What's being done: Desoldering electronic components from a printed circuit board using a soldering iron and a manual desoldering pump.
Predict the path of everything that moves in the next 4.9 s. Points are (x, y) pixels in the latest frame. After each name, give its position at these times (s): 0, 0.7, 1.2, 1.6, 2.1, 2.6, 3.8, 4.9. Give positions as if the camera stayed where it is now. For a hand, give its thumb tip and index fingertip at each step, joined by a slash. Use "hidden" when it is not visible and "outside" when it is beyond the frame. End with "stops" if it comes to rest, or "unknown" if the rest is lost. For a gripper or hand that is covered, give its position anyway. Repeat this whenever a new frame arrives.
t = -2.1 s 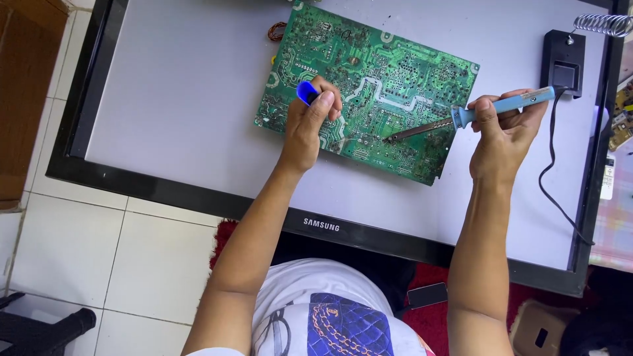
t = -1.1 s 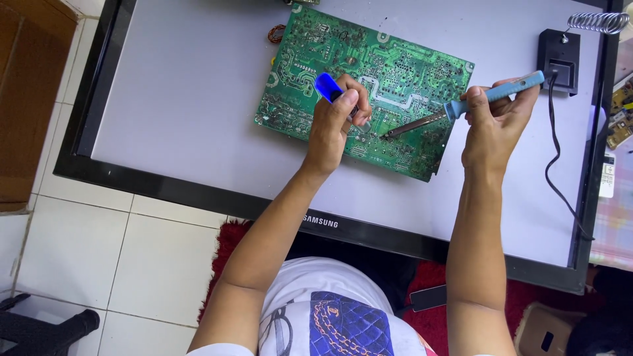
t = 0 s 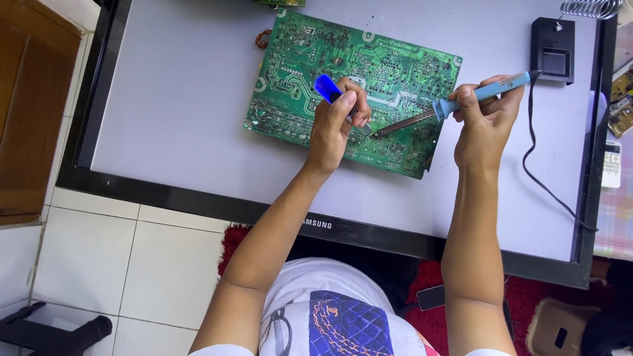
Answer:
light blue soldering iron: (452, 105) (465, 106) (453, 105) (448, 105) (446, 94) (427, 78) (443, 102) (458, 116)
blue and silver desoldering pump: (343, 105) (353, 104) (315, 90) (306, 97) (305, 98) (317, 103) (290, 97) (344, 104)
left hand: (354, 97)/(362, 111) (364, 99)/(372, 114) (314, 94)/(336, 103) (314, 92)/(330, 113) (316, 95)/(330, 104) (331, 96)/(347, 100) (298, 89)/(307, 99) (355, 92)/(374, 78)
right hand: (464, 87)/(488, 88) (481, 87)/(505, 87) (470, 87)/(490, 87) (465, 93)/(483, 84) (458, 75)/(478, 65) (426, 63)/(445, 47) (451, 97)/(475, 84) (477, 103)/(495, 101)

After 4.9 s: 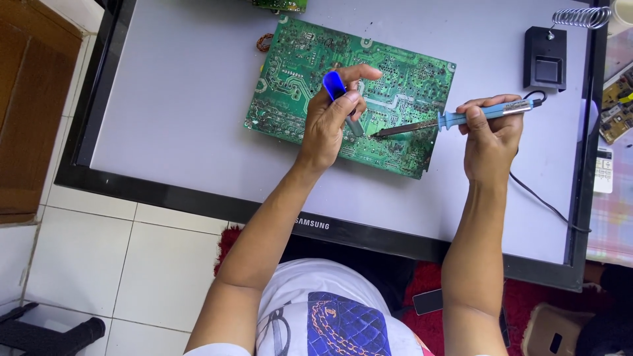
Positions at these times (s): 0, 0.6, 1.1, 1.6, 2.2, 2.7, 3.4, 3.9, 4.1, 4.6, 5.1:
light blue soldering iron: (455, 119) (462, 120) (462, 119) (455, 119) (448, 115) (448, 111) (438, 104) (434, 100) (441, 106) (432, 108) (428, 92)
blue and silver desoldering pump: (344, 104) (363, 107) (361, 108) (308, 96) (307, 81) (272, 97) (238, 146) (246, 135) (245, 133) (233, 137) (233, 137)
left hand: (355, 93)/(374, 79) (373, 96)/(396, 82) (389, 106)/(387, 89) (293, 71)/(328, 95) (315, 70)/(335, 68) (245, 61)/(257, 77) (225, 133)/(249, 156) (247, 128)/(263, 133) (246, 125)/(262, 135) (230, 127)/(248, 141) (229, 128)/(249, 142)
right hand: (473, 107)/(491, 105) (480, 107)/(498, 106) (484, 105)/(499, 104) (476, 104)/(490, 105) (469, 102)/(483, 103) (473, 98)/(484, 99) (464, 89)/(474, 90) (452, 89)/(472, 84) (464, 92)/(484, 91) (441, 106)/(470, 91) (440, 69)/(466, 73)

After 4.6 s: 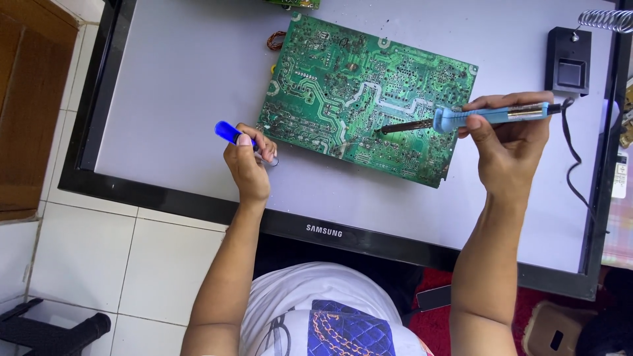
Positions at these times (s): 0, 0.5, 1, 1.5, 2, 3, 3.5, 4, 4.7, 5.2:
light blue soldering iron: (460, 119) (457, 102) (468, 116) (458, 107) (463, 116) (425, 136) (420, 136) (414, 128) (404, 128) (413, 129)
blue and silver desoldering pump: (248, 144) (248, 144) (231, 112) (238, 114) (228, 95) (241, 66) (245, 64) (241, 63) (229, 48) (311, 72)
left hand: (245, 135)/(263, 148) (244, 136)/(264, 149) (218, 89)/(247, 85) (232, 86)/(261, 88) (230, 71)/(260, 84) (236, 50)/(264, 69) (248, 59)/(263, 64) (240, 55)/(257, 63) (223, 35)/(241, 39) (310, 57)/(325, 68)
right hand: (471, 118)/(503, 103) (471, 78)/(499, 83) (496, 105)/(510, 107) (489, 100)/(494, 105) (493, 115)/(504, 119) (449, 135)/(465, 139) (435, 141)/(458, 138) (420, 129)/(433, 125) (409, 129)/(427, 122) (420, 129)/(437, 122)

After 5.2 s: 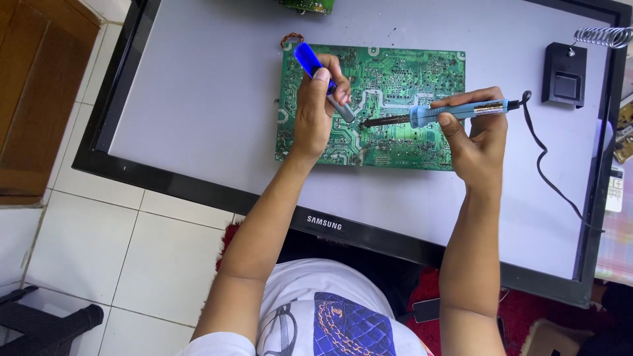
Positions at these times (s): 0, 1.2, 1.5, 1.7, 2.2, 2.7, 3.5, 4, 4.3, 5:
light blue soldering iron: (432, 115) (456, 115) (458, 113) (460, 113) (453, 111) (450, 108) (439, 95) (445, 98) (447, 100) (454, 115)
blue and silver desoldering pump: (327, 85) (347, 92) (354, 93) (350, 96) (236, 88) (251, 94) (257, 85) (250, 96) (238, 86) (354, 80)
left hand: (325, 72)/(339, 78) (374, 92)/(368, 82) (383, 103)/(377, 98) (370, 101)/(371, 101) (197, 76)/(244, 94) (235, 80)/(263, 100) (261, 77)/(275, 77) (252, 89)/(262, 94) (233, 74)/(243, 80) (359, 70)/(369, 76)
right hand: (440, 112)/(454, 102) (477, 109)/(492, 104) (482, 107)/(497, 104) (484, 106)/(499, 104) (475, 104)/(496, 102) (462, 99)/(492, 99) (447, 81)/(478, 83) (458, 90)/(492, 77) (460, 86)/(487, 87) (470, 108)/(496, 107)

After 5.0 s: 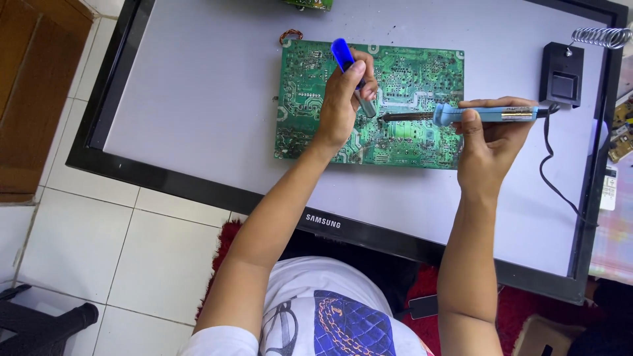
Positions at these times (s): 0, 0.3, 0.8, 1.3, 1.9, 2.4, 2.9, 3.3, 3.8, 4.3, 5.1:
light blue soldering iron: (455, 115) (465, 118) (472, 114) (452, 113) (440, 109) (422, 102) (413, 93) (419, 93) (431, 106) (456, 105) (459, 104)
blue and silver desoldering pump: (355, 79) (370, 83) (354, 81) (227, 87) (242, 88) (244, 88) (239, 90) (220, 77) (317, 61) (346, 81) (345, 79)
left hand: (361, 69)/(370, 75) (380, 78)/(393, 82) (376, 78)/(379, 72) (204, 75)/(237, 92) (242, 77)/(261, 87) (246, 79)/(261, 86) (239, 83)/(257, 90) (216, 67)/(230, 72) (324, 53)/(337, 60) (354, 70)/(366, 76) (366, 76)/(369, 76)
right hand: (471, 107)/(496, 107) (483, 111)/(510, 111) (496, 106)/(519, 108) (481, 104)/(492, 106) (464, 100)/(479, 103) (428, 97)/(453, 88) (413, 84)/(432, 77) (423, 84)/(442, 78) (441, 105)/(459, 95) (477, 92)/(495, 94) (481, 95)/(498, 94)

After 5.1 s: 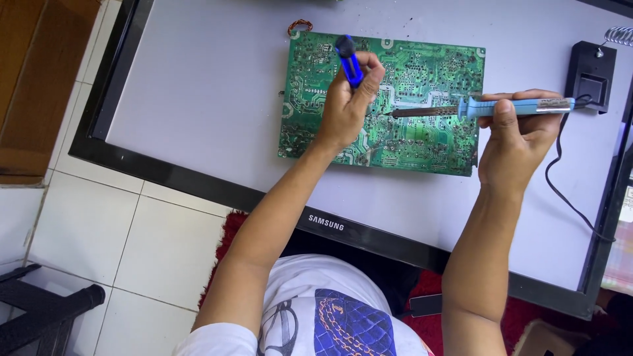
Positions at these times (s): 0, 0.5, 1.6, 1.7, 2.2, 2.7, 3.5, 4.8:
light blue soldering iron: (478, 108) (453, 111) (444, 106) (448, 106) (445, 111) (446, 112) (464, 111) (468, 111)
blue and silver desoldering pump: (355, 77) (229, 84) (261, 88) (261, 86) (259, 89) (260, 82) (327, 83) (366, 92)
left hand: (378, 75)/(382, 75) (220, 74)/(244, 84) (265, 80)/(279, 86) (262, 79)/(279, 86) (263, 80)/(275, 87) (262, 74)/(275, 74) (334, 75)/(345, 76) (399, 98)/(389, 86)
right hand: (502, 99)/(521, 99) (473, 100)/(492, 100) (457, 90)/(484, 98) (461, 89)/(488, 97) (457, 103)/(484, 102) (458, 104)/(482, 103) (483, 101)/(503, 103) (488, 99)/(510, 102)

